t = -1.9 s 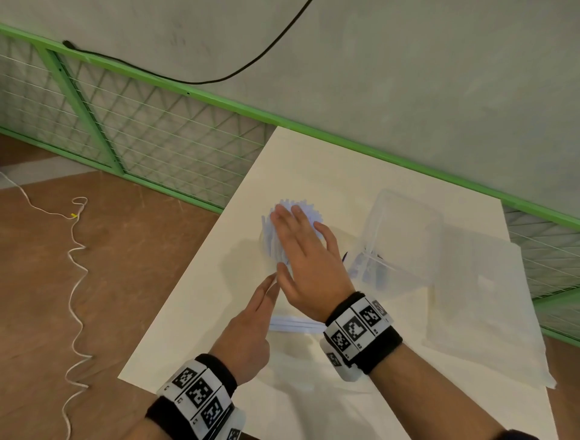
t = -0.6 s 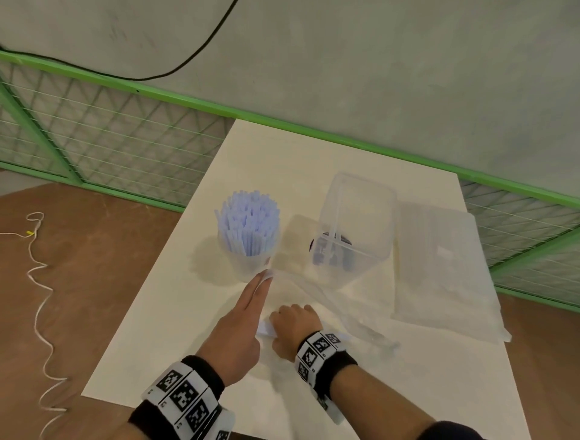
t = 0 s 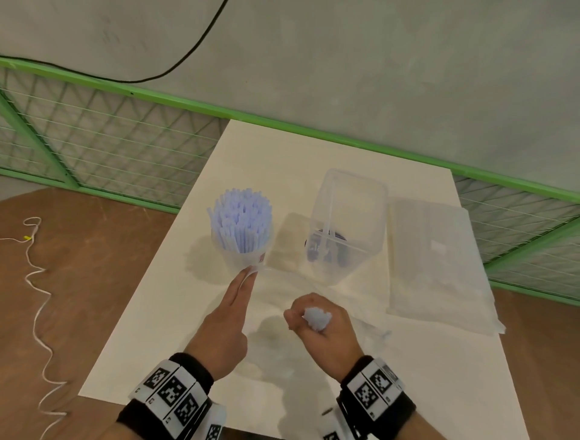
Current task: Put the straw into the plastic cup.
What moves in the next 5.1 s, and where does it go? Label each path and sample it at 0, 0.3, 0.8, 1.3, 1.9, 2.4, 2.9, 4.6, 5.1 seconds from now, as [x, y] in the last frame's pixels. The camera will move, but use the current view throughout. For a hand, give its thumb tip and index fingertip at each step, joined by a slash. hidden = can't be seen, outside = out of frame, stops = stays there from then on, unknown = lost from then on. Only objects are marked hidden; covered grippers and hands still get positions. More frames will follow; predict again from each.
bunch of blue straws: [316, 318] [318, 316] [336, 202] [256, 210] [254, 220] hidden hidden hidden hidden
thin crinkled clear plastic bag: [295, 331] [296, 331] [282, 325] [231, 320] stops
left hand: [235, 335]/[256, 269] [246, 332]/[259, 268] [230, 344]/[255, 310] [249, 351]/[257, 320] [237, 219]/[248, 192] [242, 219]/[243, 206] [236, 239]/[240, 213] unknown
right hand: [288, 312]/[297, 329] [300, 316]/[317, 330] [297, 202]/[305, 209] [227, 215]/[235, 200] [249, 228]/[254, 187] [252, 223]/[252, 203] [260, 250]/[256, 213] unknown

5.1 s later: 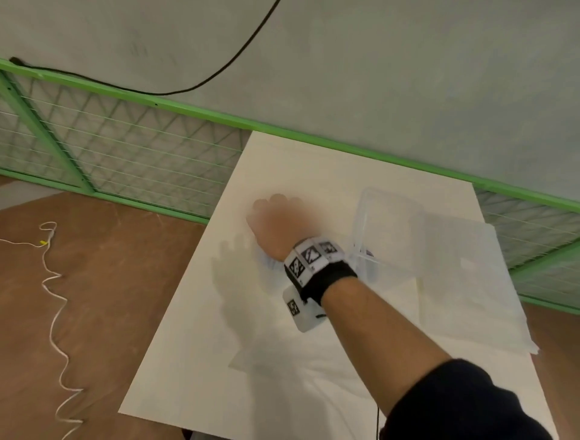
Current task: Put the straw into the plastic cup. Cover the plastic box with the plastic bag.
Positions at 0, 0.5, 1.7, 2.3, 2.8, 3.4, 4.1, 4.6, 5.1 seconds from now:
thin crinkled clear plastic bag: [304, 358] [304, 358] hidden hidden [443, 379] stops

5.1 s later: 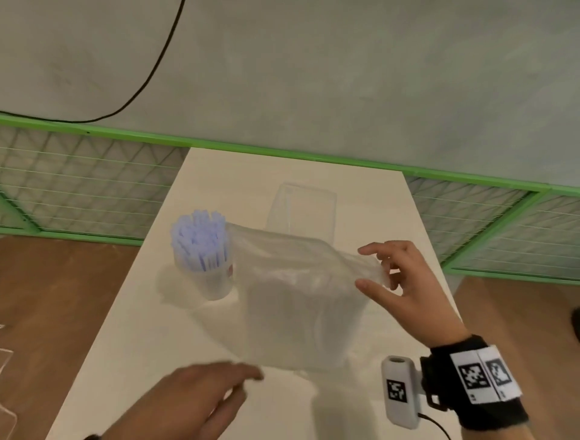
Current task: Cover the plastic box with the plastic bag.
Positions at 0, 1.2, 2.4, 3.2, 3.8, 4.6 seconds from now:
plastic bag of clear straws: hidden [332, 302] [309, 298] [310, 319] stops

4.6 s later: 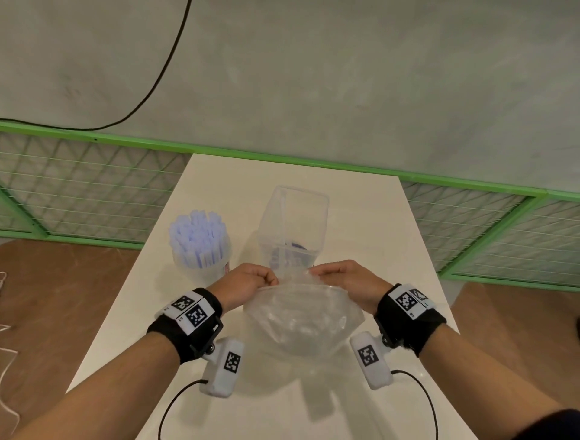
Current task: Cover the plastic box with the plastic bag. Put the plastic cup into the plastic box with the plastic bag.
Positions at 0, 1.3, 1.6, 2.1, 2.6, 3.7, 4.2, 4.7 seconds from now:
plastic bag of clear straws: [302, 318] [292, 316] [296, 313] [298, 311] [299, 311] [281, 303] [288, 310] [245, 309]
left hand: [262, 286]/[276, 293] [258, 322]/[266, 302] [268, 325]/[272, 312] [254, 326]/[277, 322] [273, 342]/[253, 304] [282, 359]/[251, 287] [281, 362]/[271, 310] [234, 332]/[218, 299]
right hand: [319, 280]/[305, 276] [336, 329]/[337, 293] [328, 313]/[340, 301] [322, 337]/[319, 336] [317, 352]/[335, 294] [286, 351]/[307, 283] [284, 350]/[300, 309] [242, 349]/[256, 315]

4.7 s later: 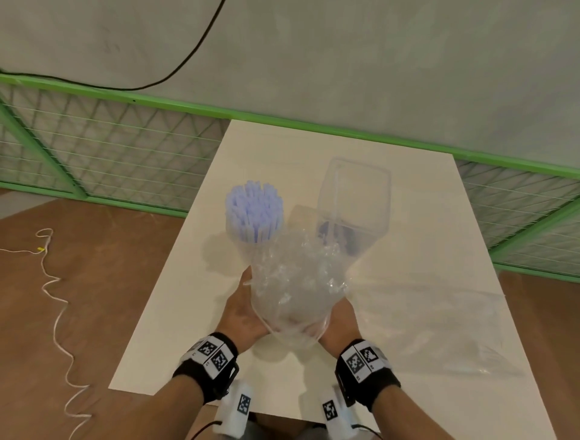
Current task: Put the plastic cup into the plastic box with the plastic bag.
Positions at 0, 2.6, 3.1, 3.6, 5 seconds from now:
bunch of clear straws: hidden hidden hidden [334, 244] [412, 130]
right hand: [293, 326]/[306, 293] [322, 259]/[322, 235] [319, 257]/[319, 232] [322, 243]/[320, 233] [427, 66]/[437, 50]

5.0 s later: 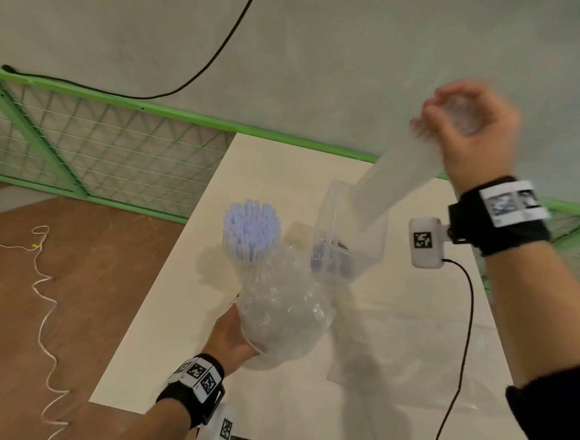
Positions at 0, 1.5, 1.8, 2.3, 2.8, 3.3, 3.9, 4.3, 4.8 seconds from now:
bunch of clear straws: [410, 165] [340, 217] [340, 217] [340, 217] [340, 217] [340, 217] hidden hidden hidden
bunch of clear straws: hidden hidden hidden [325, 281] [368, 252] [374, 215] [345, 220] hidden hidden
right hand: [426, 107]/[436, 93] [308, 306]/[306, 286] [305, 302]/[315, 290] [309, 280]/[311, 272] [381, 209]/[392, 195] [380, 170]/[377, 160] [337, 205]/[341, 177] [339, 207]/[342, 173] [333, 327]/[320, 272]

